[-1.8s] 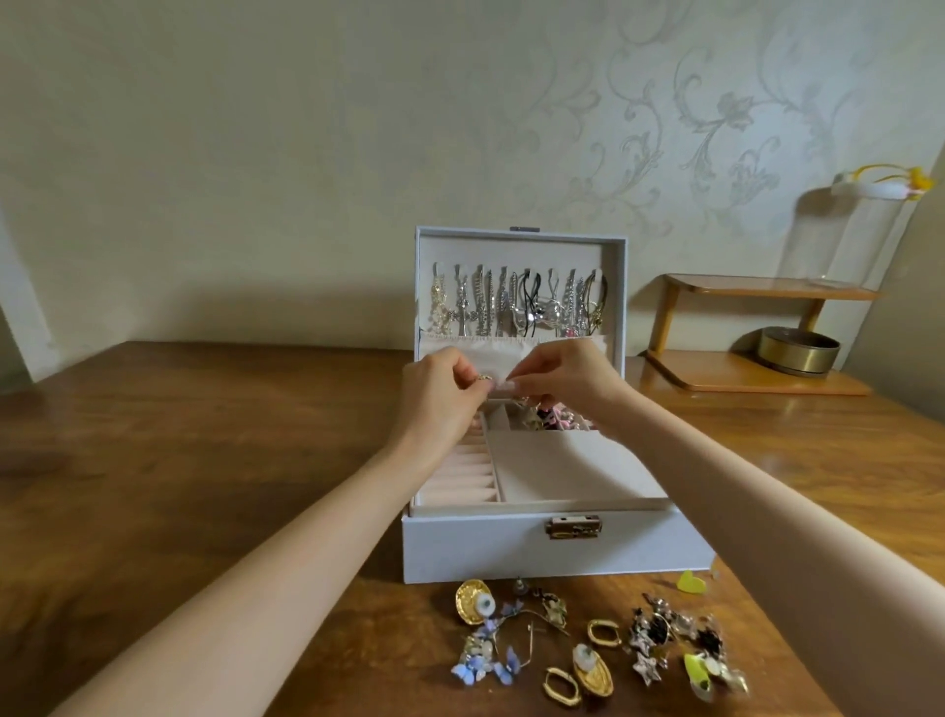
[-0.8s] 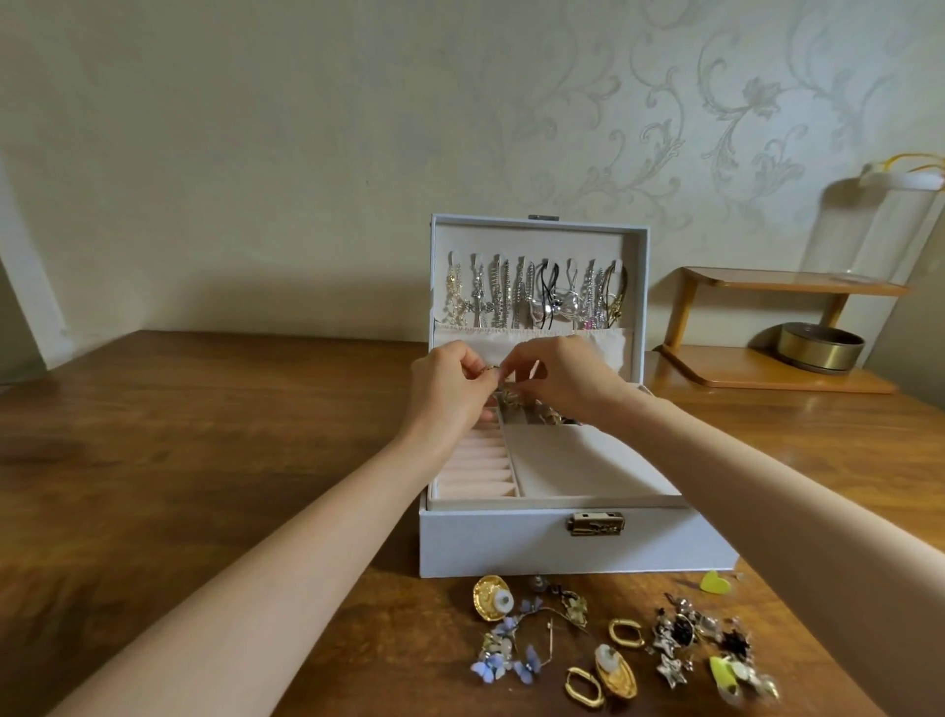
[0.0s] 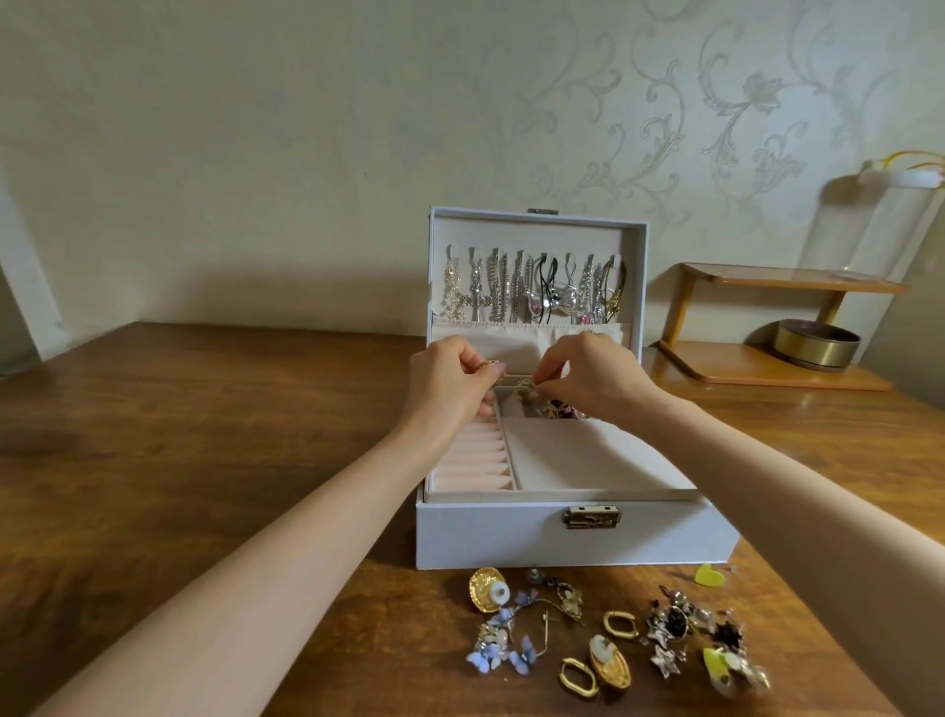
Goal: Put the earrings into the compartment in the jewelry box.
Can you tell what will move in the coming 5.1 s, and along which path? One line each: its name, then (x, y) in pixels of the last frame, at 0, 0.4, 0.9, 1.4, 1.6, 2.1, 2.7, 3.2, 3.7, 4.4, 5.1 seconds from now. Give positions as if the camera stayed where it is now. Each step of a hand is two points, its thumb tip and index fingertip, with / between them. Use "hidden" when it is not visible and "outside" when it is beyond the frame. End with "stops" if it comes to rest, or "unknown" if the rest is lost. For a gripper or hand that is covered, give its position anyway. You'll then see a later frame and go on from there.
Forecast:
small silver ring: (496, 365) (497, 365) (499, 372) (503, 375) (502, 372) (513, 371) (524, 388) (518, 391) (517, 395) (517, 394) hidden
left hand: (499, 364)/(487, 371) (500, 366)/(486, 372) (502, 369)/(493, 379) (501, 370)/(495, 379) (509, 370)/(499, 370) (513, 382)/(506, 367) (506, 391)/(522, 381) (494, 381)/(510, 383) (481, 377)/(495, 387) (487, 381)/(506, 382) (486, 366)/(516, 373)
right hand: (536, 386)/(534, 381) (526, 389)/(526, 384) (532, 381)/(526, 384) (542, 387)/(517, 391) (531, 370)/(514, 353) (527, 388)/(520, 364) (545, 399)/(530, 386) (534, 393)/(527, 391) (526, 398)/(526, 396) (525, 396)/(522, 393) (659, 445)/(660, 432)

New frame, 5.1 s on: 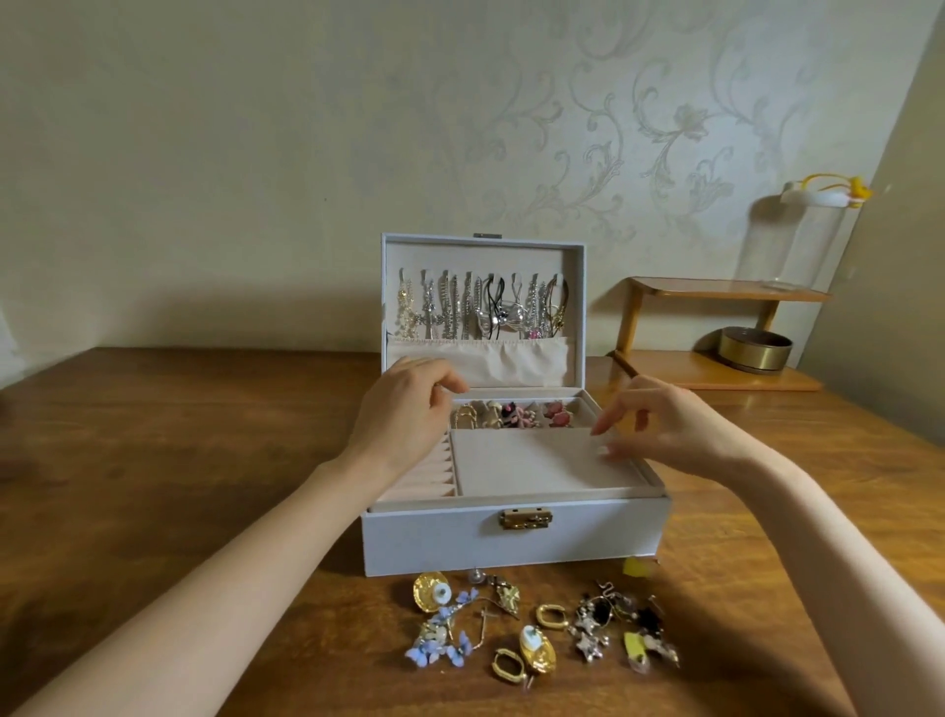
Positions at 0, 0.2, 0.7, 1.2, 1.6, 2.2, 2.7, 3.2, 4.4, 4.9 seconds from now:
white compartment cover flap: (543, 461) (544, 453) (542, 423) (352, 437) stops
gold oval earring: (431, 593) (431, 593) (431, 593) (431, 593) (431, 593) (431, 593) (431, 590) (430, 587) (575, 434) hidden
gold oval earring: (537, 649) (537, 649) (537, 649) (537, 649) (537, 649) (537, 649) (537, 649) (529, 632) (622, 475) (619, 481)
left hand: (434, 382)/(464, 387) (430, 425)/(454, 422) (433, 545)/(495, 484) (449, 526)/(443, 495) (460, 534)/(448, 497) (453, 524)/(442, 498) (549, 652)/(554, 607) (423, 569)/(466, 568) (583, 448)/(592, 433) (623, 440)/(604, 439)
right hand: (597, 449)/(597, 437) (603, 441)/(615, 437) (629, 378)/(613, 387) (611, 402)/(607, 407) (608, 442)/(598, 422) (604, 435)/(595, 423) (614, 420)/(592, 415) (514, 675)/(481, 626) (609, 468)/(600, 461) (608, 429)/(605, 425)

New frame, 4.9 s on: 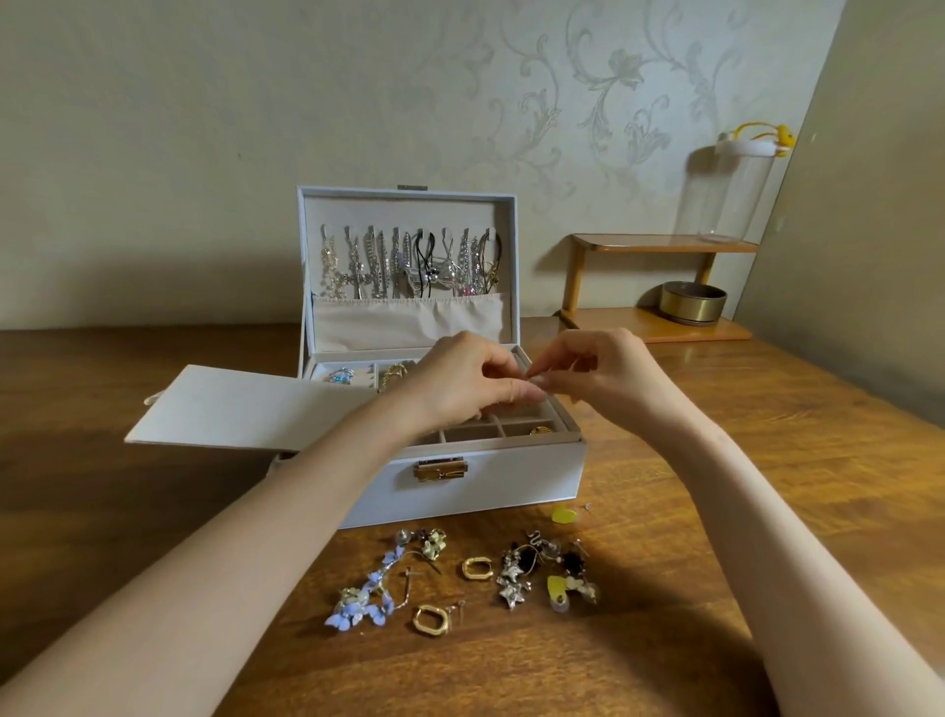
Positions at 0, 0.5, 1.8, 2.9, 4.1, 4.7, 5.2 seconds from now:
yellow-green heart earring: (564, 514) (564, 514) hidden (511, 396) hidden hidden hidden
gold hoop earring: (431, 619) (431, 619) (431, 619) (431, 619) (442, 614) (393, 406) hidden
gold hoop earring: (477, 568) (477, 568) (477, 568) (477, 568) (473, 562) (428, 415) hidden
left hand: (546, 392)/(531, 393) (548, 425)/(528, 426) (586, 607)/(582, 573) (480, 414)/(476, 410) (468, 616)/(473, 584) (412, 401)/(388, 403) (402, 430)/(369, 436)
right hand: (535, 383)/(530, 379) (582, 433)/(581, 436) (552, 418)/(567, 422) (525, 405)/(520, 394) (462, 570)/(454, 529) (422, 412)/(444, 417) (436, 431)/(435, 430)

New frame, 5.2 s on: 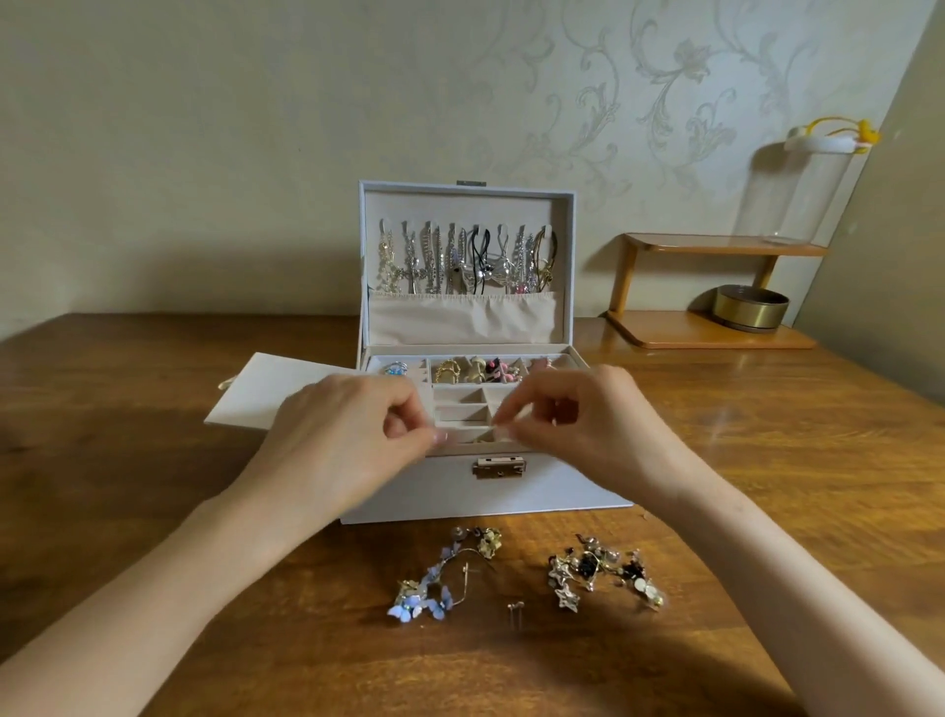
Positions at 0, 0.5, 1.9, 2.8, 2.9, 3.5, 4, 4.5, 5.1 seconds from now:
small green-gold cluster earring: (489, 543) (489, 543) (475, 389) hidden hidden hidden hidden hidden hidden
silver star earring: (567, 599) (567, 599) (567, 599) (567, 599) (569, 600) (572, 580) (505, 383) (497, 403) (496, 406)
silver star earring: (560, 575) (560, 575) (560, 575) (590, 570) (590, 567) (571, 525) (569, 413) (559, 446) (557, 463)
black flower dangle earring: (588, 565) (588, 565) (588, 565) hidden hidden (582, 551) (557, 447) (575, 479) (563, 486)
left hand: (463, 426)/(430, 430) (480, 495)/(462, 495) (455, 386)/(453, 389) (611, 594)/(593, 568) (610, 591)/(596, 566) (593, 588)/(578, 579) (520, 380)/(515, 379) (508, 398)/(507, 398) (509, 401)/(506, 401)
right hand: (496, 429)/(495, 427) (480, 535)/(457, 513) (474, 385)/(478, 383) (581, 566)/(542, 529) (576, 562)/(544, 538) (562, 517)/(563, 512) (568, 413)/(573, 416) (557, 448)/(562, 443) (556, 472)/(544, 468)

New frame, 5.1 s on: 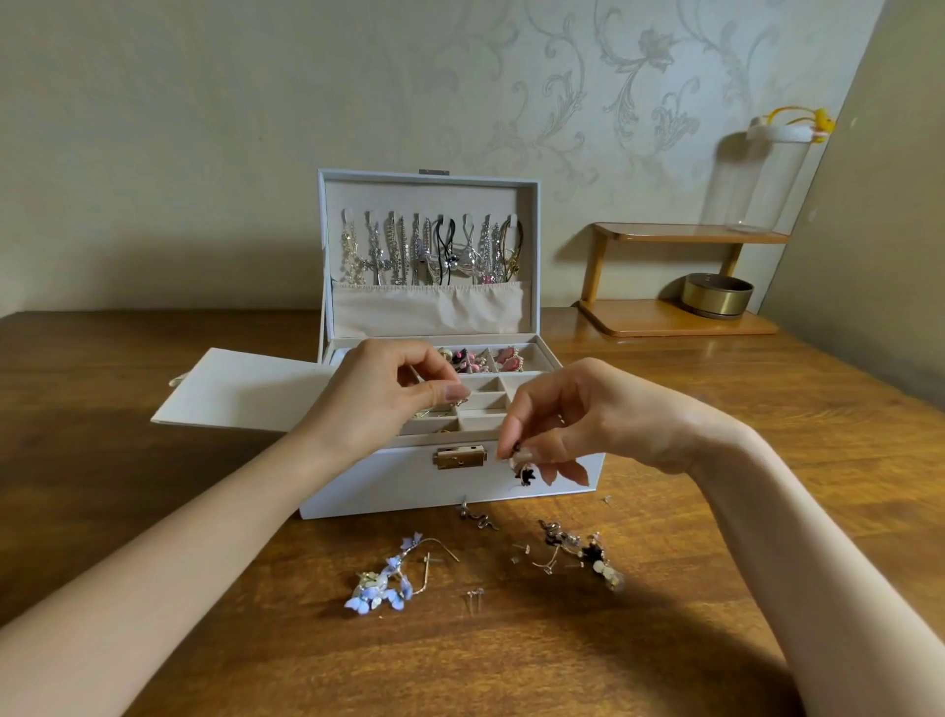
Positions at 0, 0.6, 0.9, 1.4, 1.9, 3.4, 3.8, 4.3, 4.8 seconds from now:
silver star earring: (518, 451) (513, 426) (500, 437) (494, 375) hidden hidden hidden hidden hidden
small dark bead earring: (474, 516) (474, 516) (474, 516) (474, 516) (474, 516) (466, 494) (470, 456) (474, 453) (528, 377)
small silver bead earring: (552, 532) (552, 532) (552, 532) (552, 532) (552, 532) (556, 542) (554, 482) (548, 451) (551, 374)
black flower dangle earring: (526, 473) (540, 462) (512, 516) (501, 545) stops
black flower dangle earring: (591, 553) (591, 553) (591, 553) (591, 553) (591, 553) (591, 553) (514, 508) (585, 553) (585, 553)
left hand: (470, 391)/(467, 391) (473, 391)/(472, 390) (471, 392)/(468, 391) (473, 370)/(470, 370) (474, 379)/(478, 374) (464, 499)/(462, 486) (471, 460)/(468, 444) (473, 456)/(471, 441) (530, 370)/(526, 365)
right hand: (515, 460)/(503, 456) (513, 433)/(492, 423) (512, 440)/(493, 432) (500, 381)/(492, 363) (502, 386)/(495, 378) (540, 529)/(545, 529) (542, 467)/(553, 464) (544, 434)/(548, 437) (547, 364)/(556, 367)

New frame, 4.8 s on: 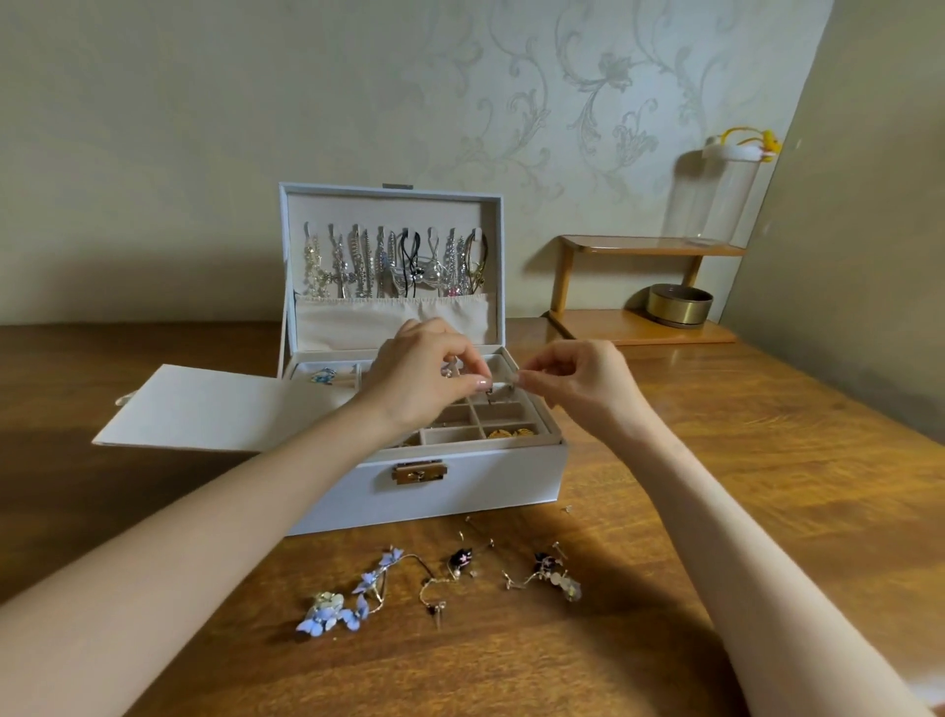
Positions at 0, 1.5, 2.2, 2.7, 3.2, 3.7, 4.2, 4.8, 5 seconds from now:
black flower dangle earring: (461, 559) (462, 544) (448, 490) (477, 360) (493, 366) hidden hidden hidden hidden
black flower dangle earring: (545, 565) (540, 562) (528, 546) (507, 404) (518, 382) (506, 395) (506, 395) hidden hidden
left hand: (493, 382)/(489, 376) (477, 559)/(462, 546) (460, 500)/(451, 497) (480, 353)/(466, 351) (495, 359)/(488, 358) (465, 361)/(468, 356) (379, 440)/(385, 434) (342, 652)/(345, 590) (338, 665)/(337, 602)
right hand: (509, 376)/(518, 379) (528, 553)/(529, 550) (520, 546)/(524, 536) (514, 376)/(520, 385) (526, 351)/(528, 359) (510, 366)/(507, 359) (517, 363)/(515, 368) (455, 385)/(438, 385) (382, 511)/(361, 514)

